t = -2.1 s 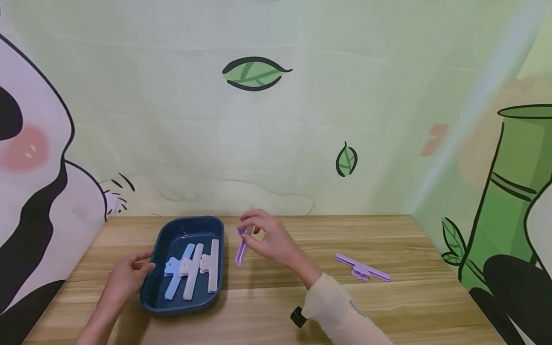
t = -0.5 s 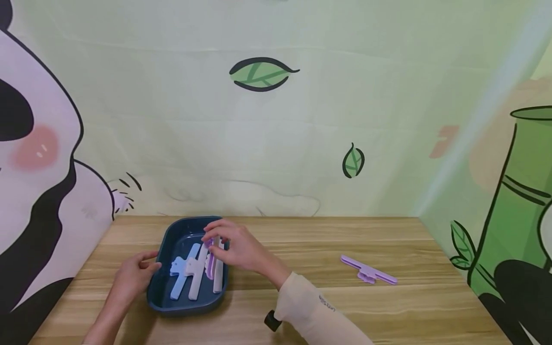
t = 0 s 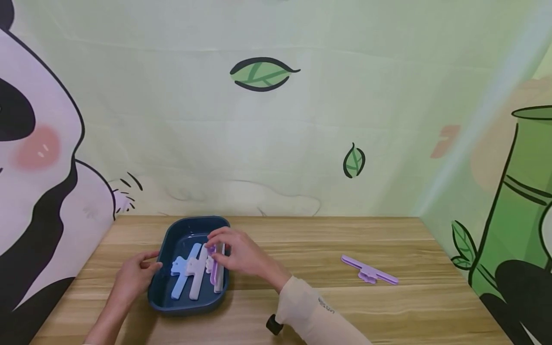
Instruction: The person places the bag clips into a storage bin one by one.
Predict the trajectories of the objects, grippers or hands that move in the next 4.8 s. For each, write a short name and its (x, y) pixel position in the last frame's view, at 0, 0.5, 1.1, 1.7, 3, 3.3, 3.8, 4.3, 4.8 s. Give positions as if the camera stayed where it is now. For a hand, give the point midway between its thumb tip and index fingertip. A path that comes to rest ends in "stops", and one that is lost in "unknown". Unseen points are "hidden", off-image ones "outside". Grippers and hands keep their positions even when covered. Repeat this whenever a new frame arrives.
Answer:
right hand: (212, 246) (216, 250) (225, 246) (246, 240) (297, 237) (310, 237) (335, 241) (353, 242) (361, 248)

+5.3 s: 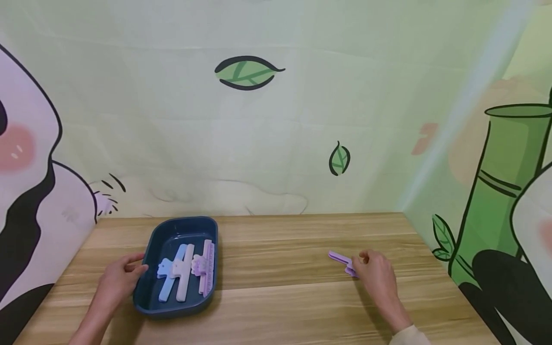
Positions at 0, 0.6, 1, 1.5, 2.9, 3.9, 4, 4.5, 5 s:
purple bag clip: (353, 264) (353, 264) (353, 264) (353, 264) (354, 258) (356, 238) (355, 237) (342, 233) (325, 234)
right hand: (348, 250) (343, 257) (342, 258) (340, 258) (346, 253) (348, 233) (347, 232) (336, 231) (321, 232)

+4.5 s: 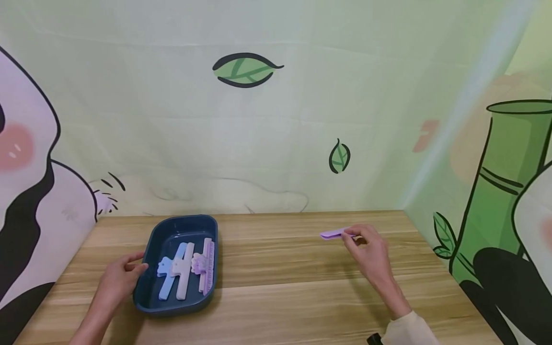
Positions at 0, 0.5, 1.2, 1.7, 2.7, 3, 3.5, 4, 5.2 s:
purple bag clip: (342, 232) (324, 233) (302, 233) (286, 233) (256, 237) (242, 237) (226, 240) (209, 245) (208, 264)
right hand: (336, 229) (321, 231) (304, 230) (288, 230) (259, 234) (248, 233) (231, 235) (215, 238) (203, 244)

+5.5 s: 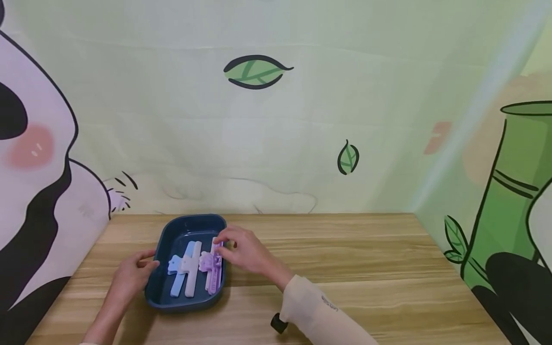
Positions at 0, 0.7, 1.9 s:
right hand: (217, 241) (251, 234) (313, 229)

